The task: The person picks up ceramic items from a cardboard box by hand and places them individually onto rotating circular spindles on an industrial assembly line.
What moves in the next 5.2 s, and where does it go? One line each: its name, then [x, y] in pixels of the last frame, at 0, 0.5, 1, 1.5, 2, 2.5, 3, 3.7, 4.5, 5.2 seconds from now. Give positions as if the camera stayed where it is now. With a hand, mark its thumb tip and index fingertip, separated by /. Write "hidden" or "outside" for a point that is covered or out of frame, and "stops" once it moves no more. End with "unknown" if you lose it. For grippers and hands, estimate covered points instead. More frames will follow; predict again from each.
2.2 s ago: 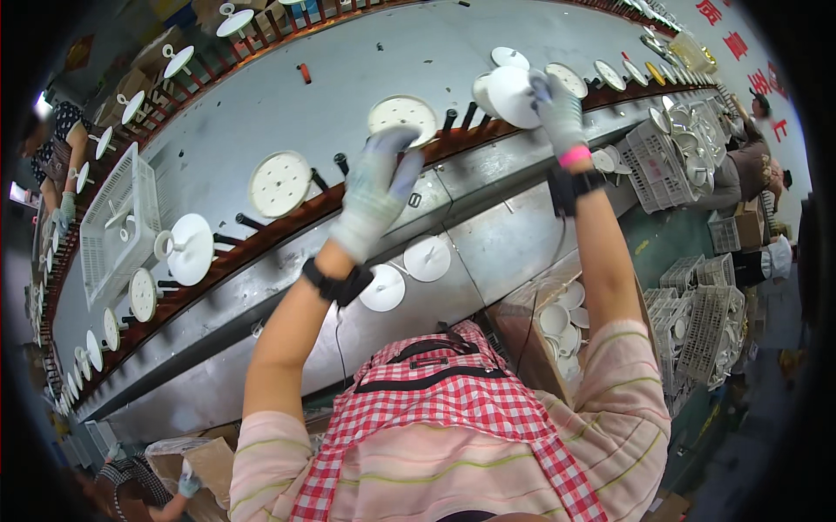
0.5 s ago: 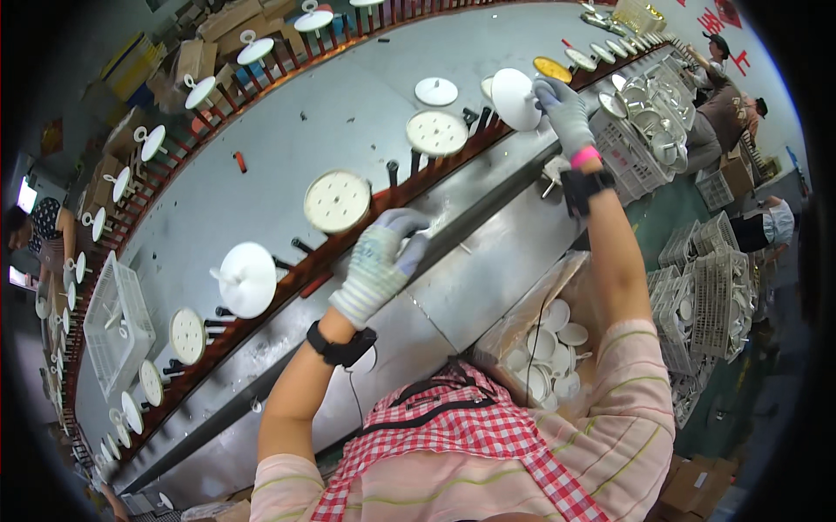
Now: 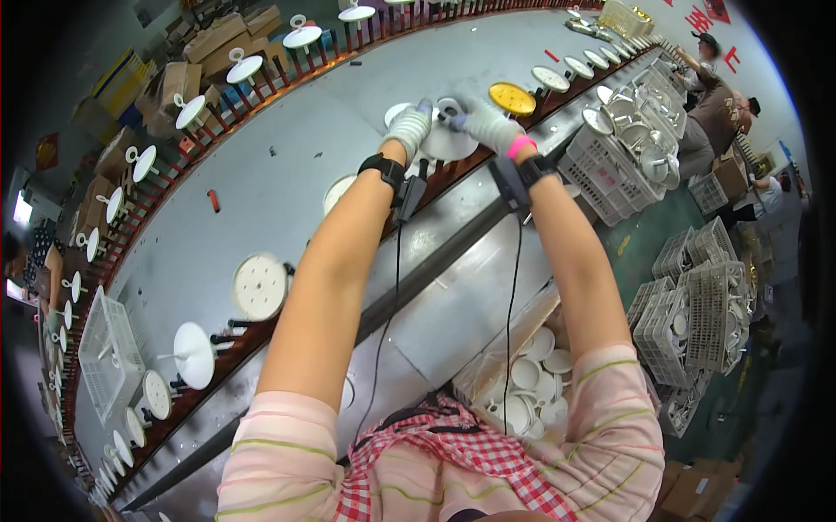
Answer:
white ceramic disc with ring handle: [448, 134] [403, 158] [127, 483] stops
white ceramic disc with ring handle: hidden hidden hidden [503, 388] [501, 387] [486, 367] [473, 357] [392, 370] [335, 207] [262, 268]
left hand: [422, 94]/[412, 102] [397, 137]/[380, 135] [375, 268]/[367, 244] [309, 433]/[309, 431] [331, 400]/[332, 401] [326, 432]/[327, 435] [390, 393]/[388, 369] [373, 398]/[375, 372] [333, 324]/[324, 303] [259, 230]/[258, 234]
right hand: [444, 107]/[437, 94] [388, 118]/[395, 113] [391, 267]/[386, 245] [525, 394]/[525, 392] [508, 388]/[505, 382] [508, 386]/[509, 375] [507, 349]/[487, 336] [402, 352]/[382, 331] [329, 188]/[344, 164] [255, 231]/[269, 220]

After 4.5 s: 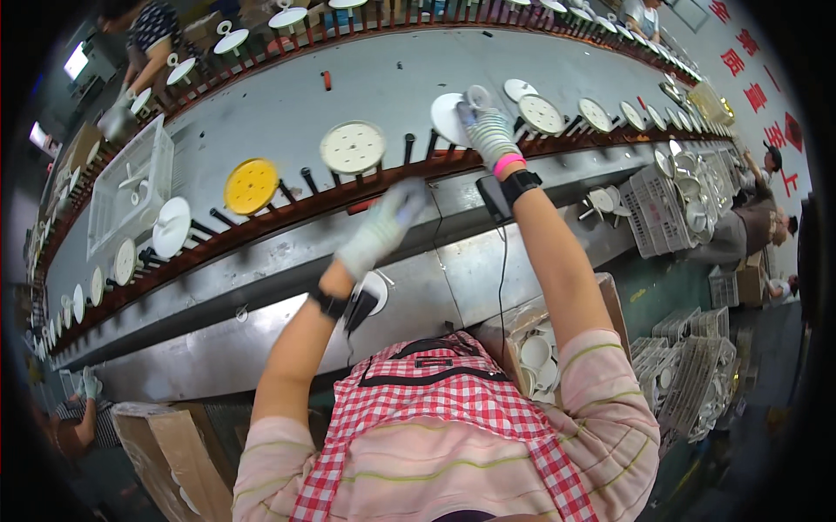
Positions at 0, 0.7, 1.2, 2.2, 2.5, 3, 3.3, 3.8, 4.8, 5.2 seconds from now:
white ceramic disc with ring handle: [455, 119] [357, 143] [262, 139] [130, 263] stops
white ceramic disc with ring handle: hidden hidden hidden [557, 320] [455, 276] [432, 114] [385, 117] [308, 145] [185, 200] [120, 262]
left hand: [414, 211]/[414, 189] [364, 111]/[357, 116] [259, 125]/[259, 112] [365, 327]/[365, 318] [447, 316]/[453, 292] [386, 166]/[394, 152] [382, 96]/[377, 86] [296, 107]/[297, 106] [176, 195]/[182, 194] [243, 213]/[210, 199]
right hand: [456, 102]/[472, 92] [372, 103]/[384, 104] [537, 304]/[526, 294] [567, 325]/[564, 319] [487, 308]/[483, 280] [445, 125]/[447, 100] [389, 102]/[389, 87] [307, 94]/[312, 98] [329, 255]/[328, 262] [526, 348]/[523, 350]

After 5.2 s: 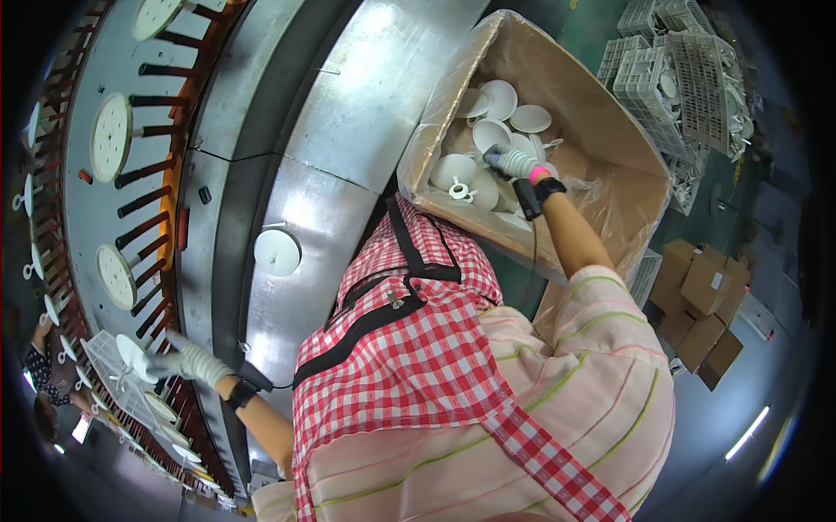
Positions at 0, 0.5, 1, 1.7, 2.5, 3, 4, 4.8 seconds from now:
white ceramic disc with ring handle: hidden [494, 132] [189, 169] [160, 206] [128, 312] [164, 400] stops
white ceramic disc with ring handle: hidden hidden hidden hidden [501, 117] [498, 111] [43, 277] [120, 220]
left hand: [165, 328]/[147, 349] [262, 320]/[246, 318] [211, 287]/[200, 271] [122, 222]/[121, 220] [142, 302]/[136, 311] [312, 191]/[313, 180] [89, 256]/[102, 220] [113, 205]/[110, 207]
right hand: [483, 156]/[483, 157] [492, 156]/[491, 145] [235, 63]/[202, 61] [105, 205]/[114, 186] [498, 117]/[496, 115] [514, 108]/[508, 104] [85, 137]/[82, 108] [105, 206]/[106, 188]

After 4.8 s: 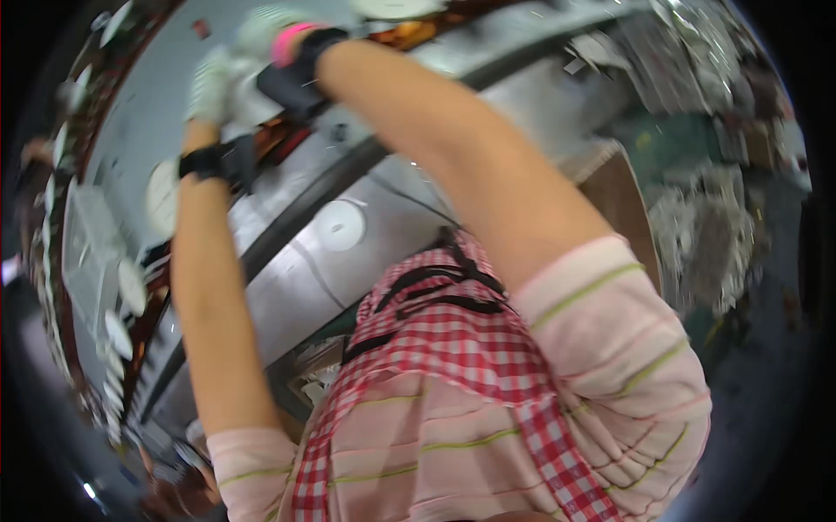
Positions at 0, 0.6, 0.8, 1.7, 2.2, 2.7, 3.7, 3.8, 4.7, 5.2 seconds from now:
white ceramic disc with ring handle: [248, 94] [192, 142] [158, 289] stops
white ceramic disc with ring handle: hidden [558, 237] [548, 241] [519, 203] [394, 20] [283, 94] [138, 297] stops
white ceramic disc with ring handle: hidden hidden hidden hidden hidden hidden [586, 210] [586, 205] [470, 86] outside
left hand: [231, 82]/[222, 82] [180, 143]/[166, 139] [232, 178]/[189, 184] [484, 182]/[506, 152] [380, 4]/outside [337, 8]/[334, 5] [316, 205]/[298, 184] [345, 216]/[337, 198] [440, 152]/[433, 122] [381, 10]/[380, 8]
right hand: [230, 74]/[237, 61] [584, 216]/[578, 221] [553, 243]/[561, 243] [526, 166]/[517, 139] outside outside [560, 213]/[565, 200] [560, 203]/[565, 194] [478, 89]/[483, 53] outside

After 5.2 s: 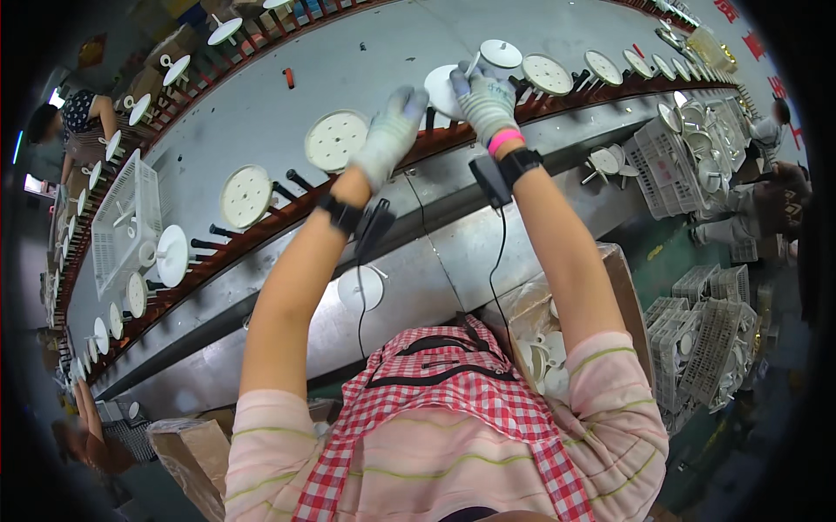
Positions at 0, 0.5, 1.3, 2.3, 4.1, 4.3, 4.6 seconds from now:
white ceramic disc with ring handle: [448, 91] [394, 121] [114, 333] stops
white ceramic disc with ring handle: hidden hidden [557, 293] [487, 311] [328, 146] [259, 142] [184, 241]
left hand: [421, 102]/[419, 99] [384, 96]/[375, 87] [355, 302]/[351, 280] [466, 298]/[463, 289] [308, 128]/[305, 122] [267, 160]/[249, 157] [331, 310]/[327, 284]
right hand: [454, 74]/[465, 66] [383, 93]/[388, 85] [560, 298]/[560, 298] [507, 294]/[504, 291] [336, 125]/[338, 121] [409, 195]/[402, 169] [566, 311]/[567, 308]

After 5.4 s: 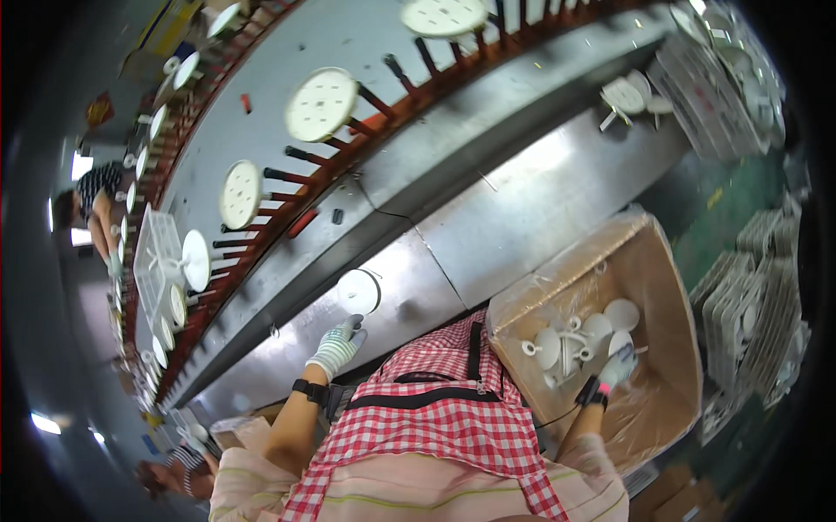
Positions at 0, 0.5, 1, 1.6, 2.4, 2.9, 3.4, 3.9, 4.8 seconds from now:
white ceramic disc with ring handle: [620, 345] [431, 35] [393, 104] [305, 159] [221, 224] [179, 249] [184, 282] stops
white ceramic disc with ring handle: hidden hidden hidden hidden [597, 340] [587, 319] [567, 245] [329, 151] [278, 172]
left hand: [364, 331]/[359, 316] [416, 185]/[421, 164] [373, 61]/[358, 74] [300, 103]/[293, 96] [187, 228]/[186, 222] [171, 258]/[173, 250] [395, 273]/[395, 242] [346, 128]/[353, 106] [295, 135]/[288, 121]
right hand: [625, 341]/[631, 339] [458, 35]/[454, 23] [395, 74]/[393, 70] [301, 110]/[322, 106] [284, 249]/[277, 235] [589, 317]/[596, 315] [598, 269]/[596, 251] [382, 121]/[382, 81] [288, 129]/[300, 114]

